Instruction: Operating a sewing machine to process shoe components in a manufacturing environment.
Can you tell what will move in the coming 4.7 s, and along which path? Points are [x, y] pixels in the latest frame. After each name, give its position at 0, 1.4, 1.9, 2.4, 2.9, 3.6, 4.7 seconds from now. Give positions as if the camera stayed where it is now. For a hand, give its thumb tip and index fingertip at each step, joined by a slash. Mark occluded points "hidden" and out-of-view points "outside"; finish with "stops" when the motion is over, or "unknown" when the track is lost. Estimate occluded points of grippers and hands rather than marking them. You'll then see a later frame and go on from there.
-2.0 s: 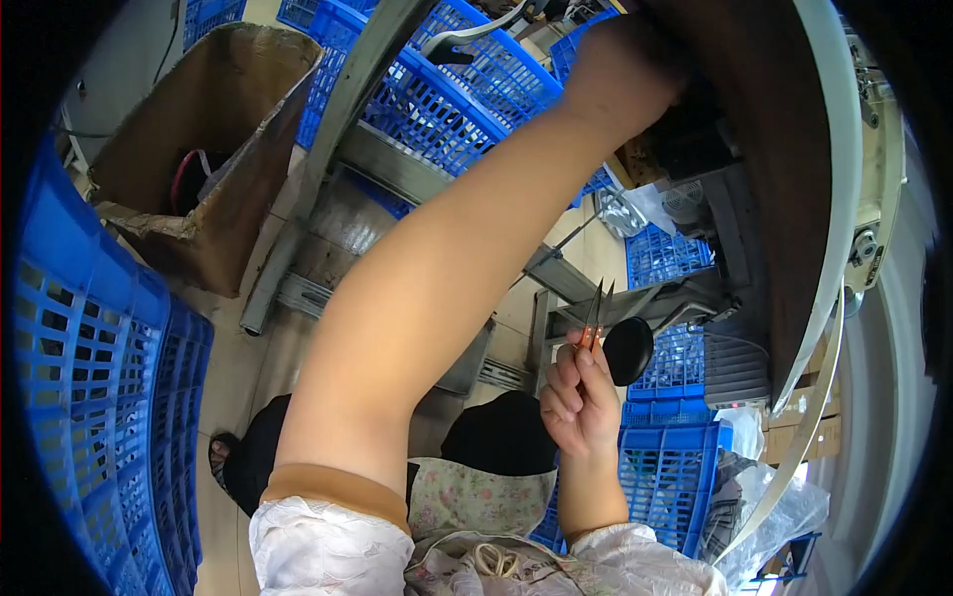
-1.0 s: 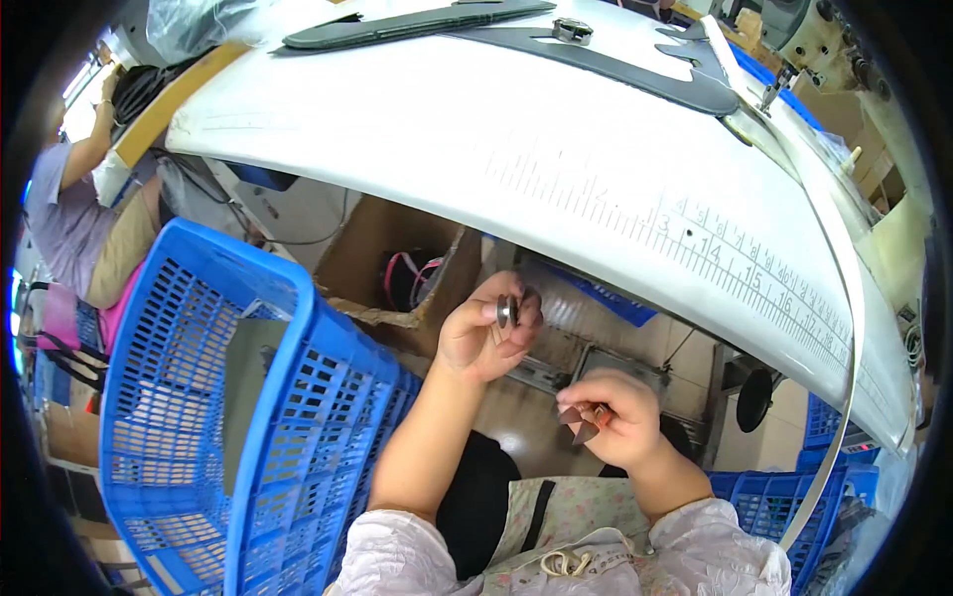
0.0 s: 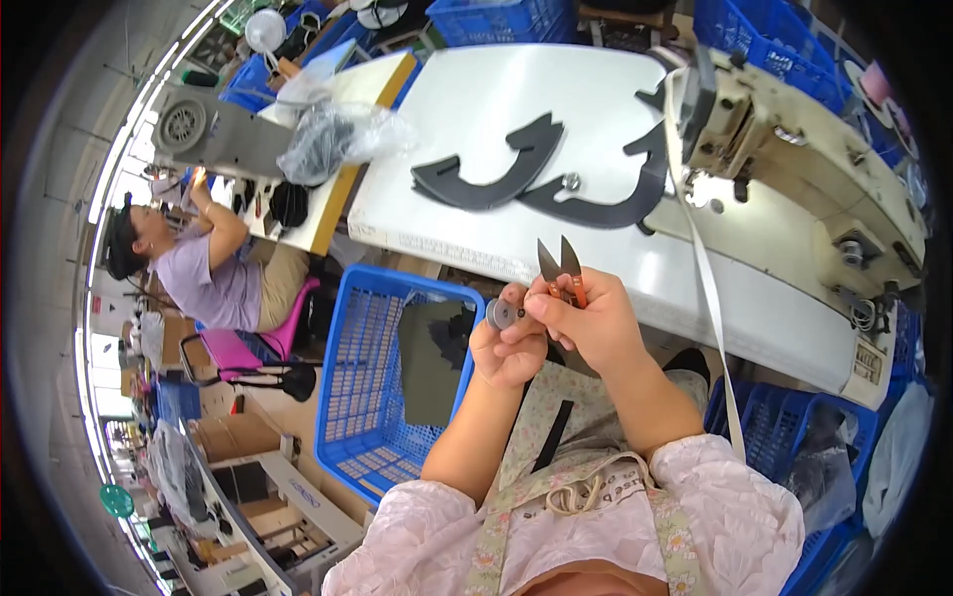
orange-handled thread snips: [566, 279] hidden [571, 354] [707, 250] [675, 302] [642, 305] [778, 281]
empty metal bobbin: [502, 313] [419, 484] [509, 514] hidden hidden hidden [652, 333]
chair with black padded backrest: hidden [414, 514] [487, 539] [545, 551] [519, 521] [531, 454] hidden
left hand: [493, 311]/[505, 294] [411, 484]/[422, 473] [511, 511]/[514, 516] [593, 526]/[585, 520] [572, 495]/[571, 489] [556, 383]/[556, 384] [649, 327]/[660, 325]
right hand: [531, 300]/[530, 303] [518, 260]/[521, 263] [569, 356]/[577, 358] [690, 262]/[690, 261] [677, 298]/[669, 293] [655, 318]/[647, 300] [768, 287]/[778, 278]

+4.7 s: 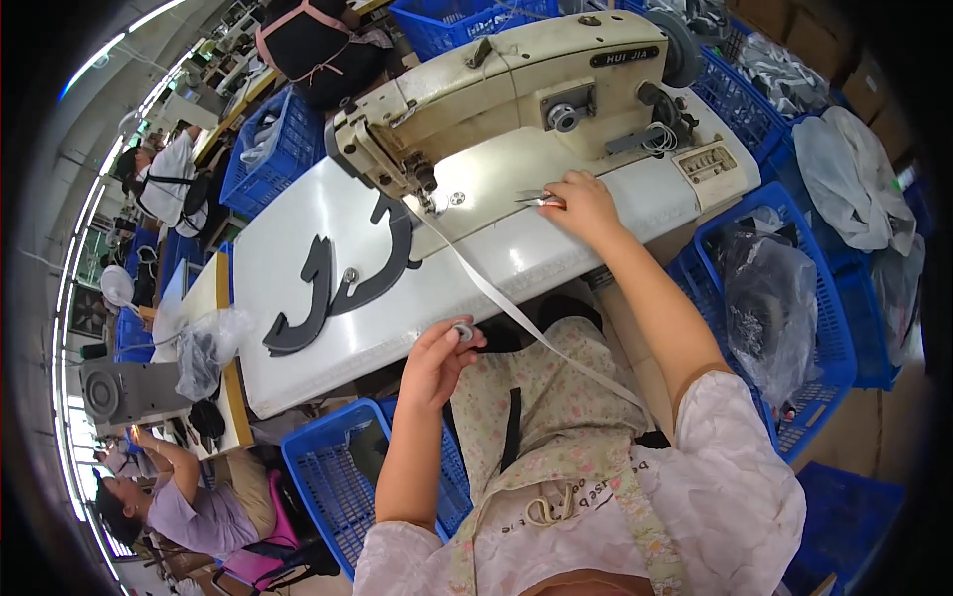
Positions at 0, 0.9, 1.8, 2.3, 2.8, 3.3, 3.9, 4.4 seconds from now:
empty metal bobbin: [462, 334] [576, 210] hidden hidden hidden hidden hidden hidden
bobbin wound with pink thread: hidden [665, 105] [695, 107] [696, 101] [695, 103] [695, 109] [690, 111] [692, 119]
left hand: [451, 332]/[466, 323] [578, 211]/[571, 199] [686, 95]/[683, 96] [649, 115]/[645, 119] [658, 128]/[654, 132] [664, 141]/[663, 148] [655, 172]/[646, 165] [669, 172]/[658, 166]
right hand: [543, 212]/[547, 197] [668, 107]/[660, 99] [696, 105]/[683, 102] [700, 99]/[689, 95] [699, 100]/[687, 98] [700, 105]/[687, 104] [701, 108]/[685, 108] [699, 116]/[684, 115]

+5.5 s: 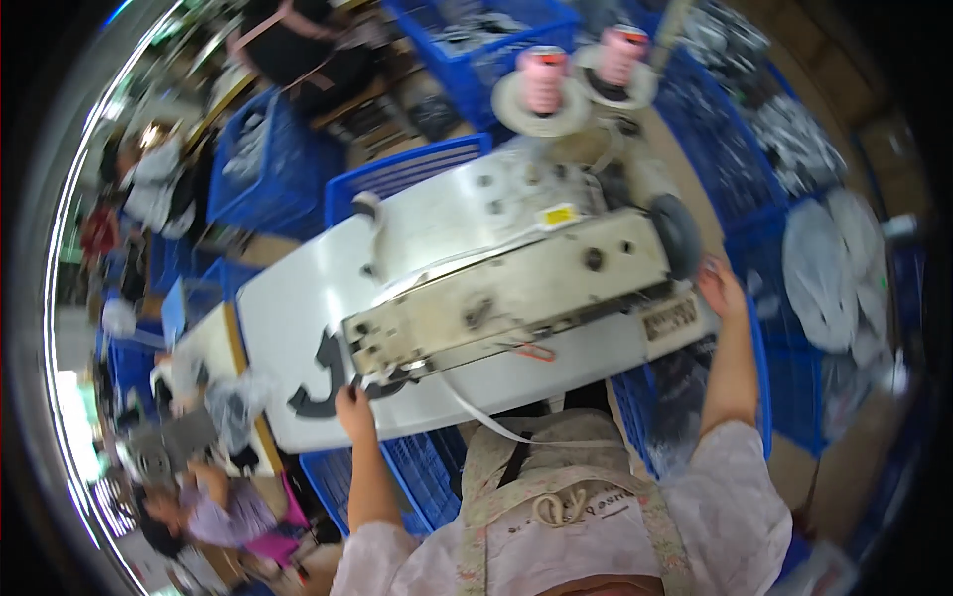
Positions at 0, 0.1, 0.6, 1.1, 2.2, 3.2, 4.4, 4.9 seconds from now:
metal bobbin case: hidden hidden hidden [672, 355] [688, 314] [678, 328] [666, 327] [688, 323]
bobbin wound with pink thread: [709, 270] [699, 268] [704, 348] [699, 340] [693, 325] [676, 329] [666, 327] [688, 323]
left hand: [360, 391]/[357, 391] [389, 413]/[394, 412] [686, 346]/[677, 365] [681, 331]/[682, 348] [686, 316]/[691, 300] [676, 325]/[675, 313] [658, 317]/[668, 310] [685, 316]/[683, 306]
right hand: [716, 263]/[704, 256] [707, 268]/[696, 260] [705, 365]/[704, 349] [705, 354]/[698, 325] [696, 335]/[701, 327] [705, 317]/[704, 315] [681, 321]/[676, 317] [686, 345]/[683, 342]

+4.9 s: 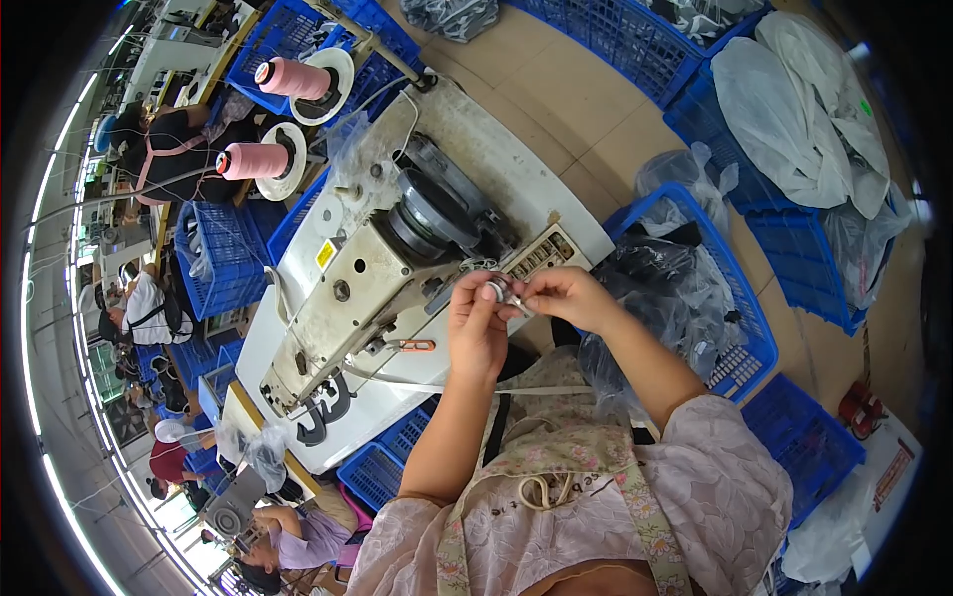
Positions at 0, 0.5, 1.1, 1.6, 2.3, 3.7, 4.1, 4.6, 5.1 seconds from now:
metal bobbin case: [497, 292] [523, 288] [543, 306] [557, 313] [558, 287] [524, 258] [533, 252] stops
bobbin wound with pink thread: [497, 292] [523, 288] [543, 306] [557, 313] [558, 287] hidden hidden hidden hidden
left hand: [484, 290]/[485, 275] [513, 285]/[515, 269] [531, 304]/[537, 286] [551, 310]/[556, 299] [557, 283]/[558, 275] [511, 250]/[518, 243] [524, 242]/[531, 239] stops
right hand: [529, 306]/[527, 303] [542, 280]/[533, 274] [516, 297]/[514, 305] [515, 229]/[496, 236] [517, 224]/[512, 222] [530, 231]/[531, 231] [509, 206]/[516, 202] [511, 219]/[510, 212] [505, 219]/[505, 214]

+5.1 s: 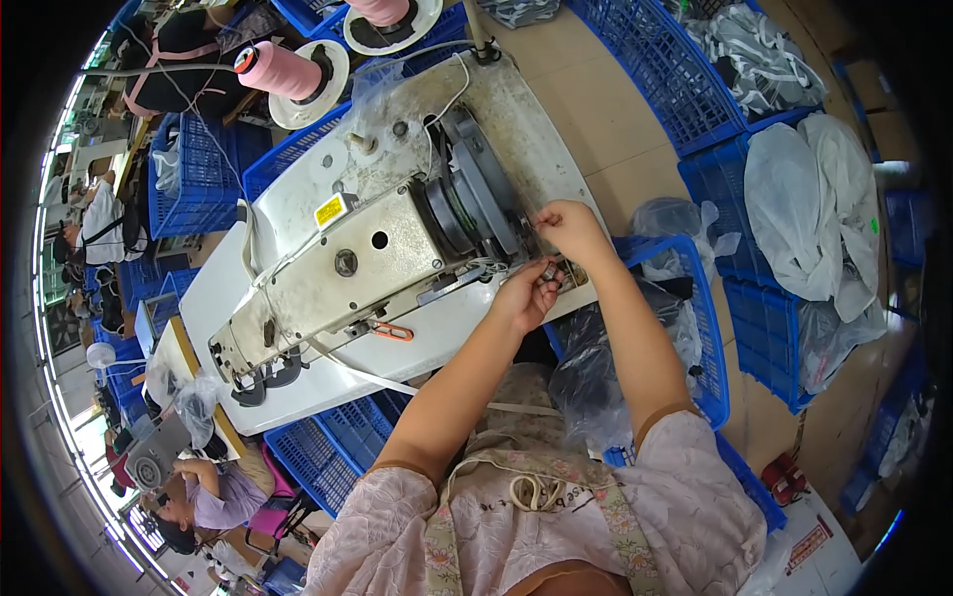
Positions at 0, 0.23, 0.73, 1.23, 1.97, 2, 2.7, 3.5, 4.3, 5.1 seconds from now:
right hand: [533, 225]/[533, 219] [528, 200]/[527, 197] [533, 207]/[533, 202] [525, 182]/[524, 179] [467, 89]/[475, 93] [466, 88]/[472, 95] [454, 92]/[458, 98] [457, 121]/[454, 117] [476, 66]/[475, 71] [480, 94]/[480, 96]

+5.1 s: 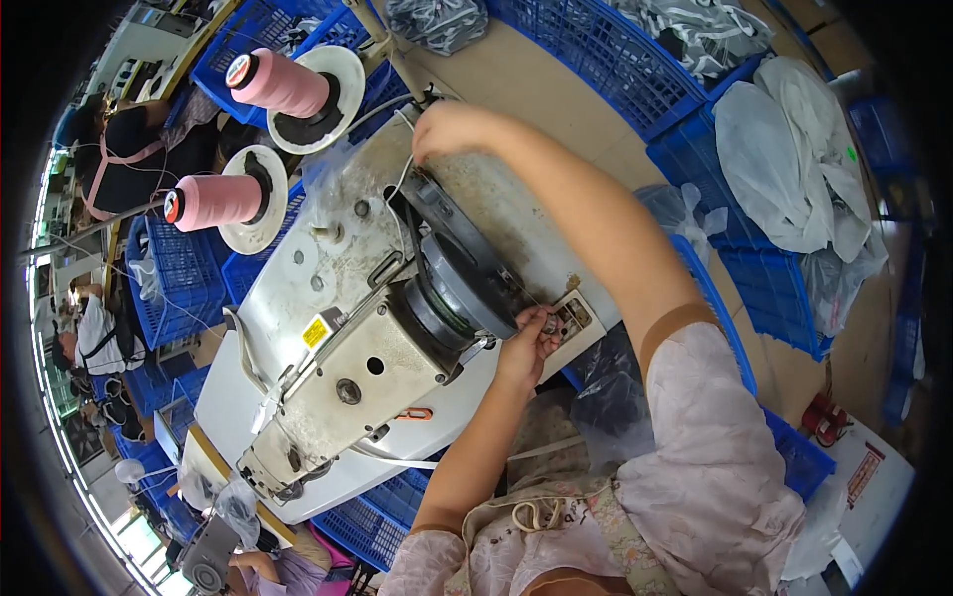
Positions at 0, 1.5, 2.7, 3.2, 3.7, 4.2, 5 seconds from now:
left hand: [541, 311]/[551, 310] [533, 301]/[540, 300] [535, 291]/[542, 289] stops

